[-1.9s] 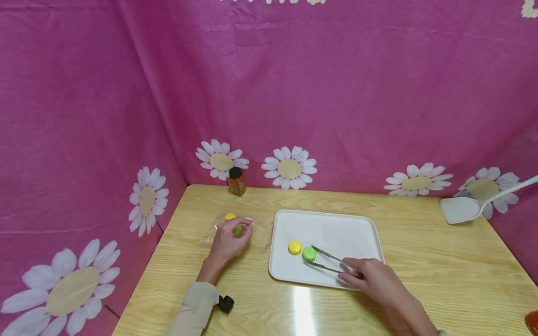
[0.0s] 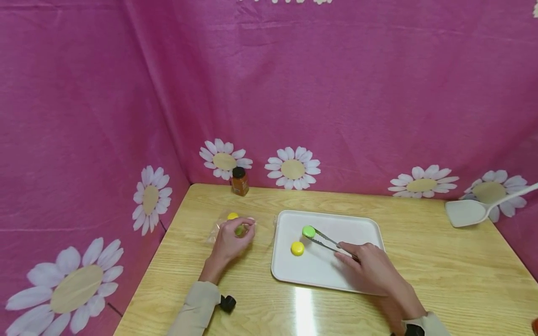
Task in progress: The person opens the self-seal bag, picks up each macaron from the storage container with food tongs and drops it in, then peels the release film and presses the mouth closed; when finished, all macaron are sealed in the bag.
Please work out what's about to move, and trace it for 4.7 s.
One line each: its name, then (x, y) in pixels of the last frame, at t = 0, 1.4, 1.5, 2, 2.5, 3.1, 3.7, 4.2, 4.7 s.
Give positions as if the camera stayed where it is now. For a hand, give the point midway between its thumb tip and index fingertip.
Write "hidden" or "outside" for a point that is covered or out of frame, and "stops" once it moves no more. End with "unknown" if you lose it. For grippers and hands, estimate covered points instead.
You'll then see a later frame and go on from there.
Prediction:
metal food tongs: (330, 244) (268, 236) (266, 235) (265, 236) (268, 235) (280, 239) (307, 248) (321, 253) (321, 253)
green macaron: (308, 231) (247, 233) (246, 233) (245, 234) hidden hidden hidden hidden hidden
right hand: (336, 247) (277, 239) (276, 239) (270, 237) (276, 235) (292, 239) (314, 250) (329, 253) (329, 254)

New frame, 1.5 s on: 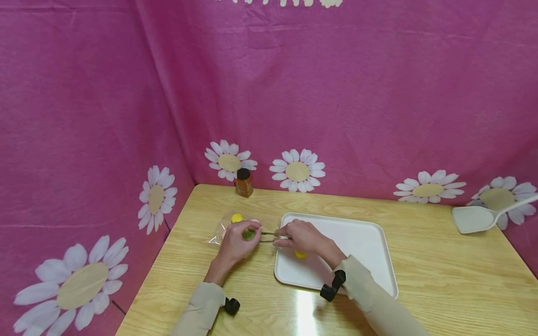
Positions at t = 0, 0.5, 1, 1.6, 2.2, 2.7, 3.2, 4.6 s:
metal food tongs: (270, 237) (268, 238) (272, 237) (283, 241) (310, 251) (325, 256) stops
right hand: (279, 241) (274, 239) (280, 237) (295, 242) (318, 253) (333, 256) stops

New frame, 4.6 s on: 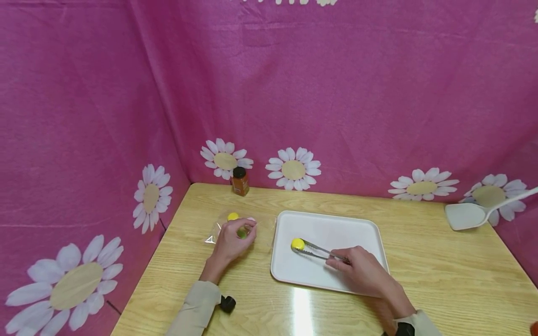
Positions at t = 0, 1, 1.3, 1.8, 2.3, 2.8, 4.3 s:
metal food tongs: (321, 252) (273, 233) (268, 231) (270, 233) (304, 237) (365, 239) (419, 256)
yellow macaron: (298, 244) (256, 228) (248, 227) stops
right hand: (326, 257) (289, 239) (278, 237) (288, 240) (315, 243) (371, 243) (418, 261)

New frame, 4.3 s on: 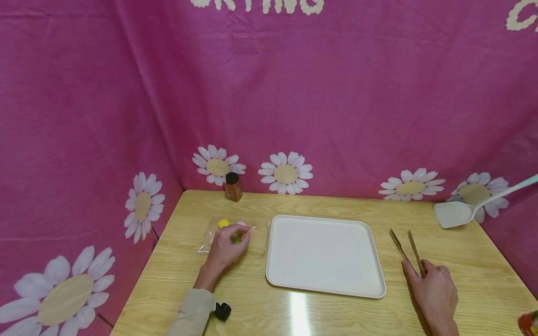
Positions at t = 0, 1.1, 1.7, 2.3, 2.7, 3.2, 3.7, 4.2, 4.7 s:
metal food tongs: (409, 255) (414, 266) stops
clear self-seal bag: (235, 235) (234, 235) (234, 235) (239, 238) (241, 238) (239, 267) (265, 312) (289, 299) (288, 298)
pink macaron: hidden hidden hidden hidden hidden hidden (255, 301) (276, 298) (275, 296)
green macaron: hidden hidden hidden (234, 243) (233, 243) (232, 275) (270, 322) (299, 304) (298, 302)
yellow macaron: (242, 234) (242, 234) (242, 234) (242, 234) (245, 237) (243, 264) (266, 304) (288, 297) (286, 293)
left hand: (254, 230) (253, 228) (253, 229) (254, 209) (265, 221) (261, 239) (266, 264) (274, 257) (273, 256)
right hand: (410, 260) (276, 243) (253, 245) (253, 248) (250, 251) (256, 284) (298, 308) (321, 268) (315, 264)

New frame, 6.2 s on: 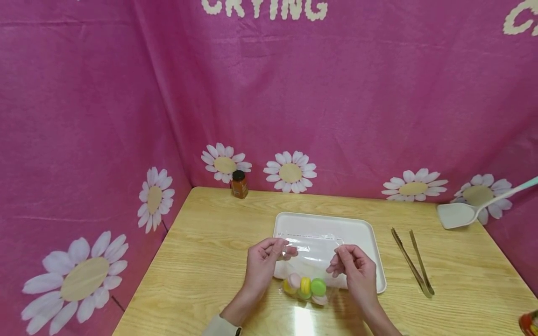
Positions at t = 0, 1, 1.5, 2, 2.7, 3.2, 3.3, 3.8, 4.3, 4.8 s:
right hand: (339, 246) (299, 233) (287, 233) (287, 233) (291, 232) (296, 232) (296, 231) (300, 229) (308, 225) (302, 228)

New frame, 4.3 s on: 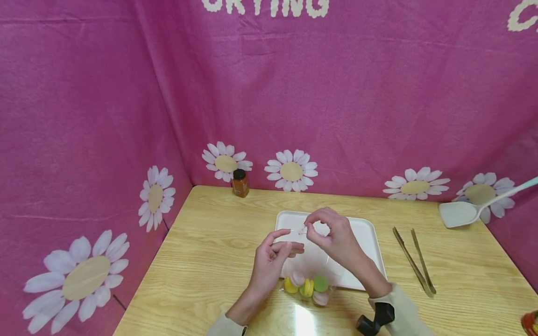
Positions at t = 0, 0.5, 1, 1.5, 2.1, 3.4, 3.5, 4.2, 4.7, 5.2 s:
thin release film strip: (303, 230) (301, 232) (303, 231) (319, 228) (358, 223) hidden hidden hidden hidden hidden
right hand: (309, 223) (303, 227) (307, 226) (328, 219) (379, 212) (392, 224) (385, 226) (331, 239) stops

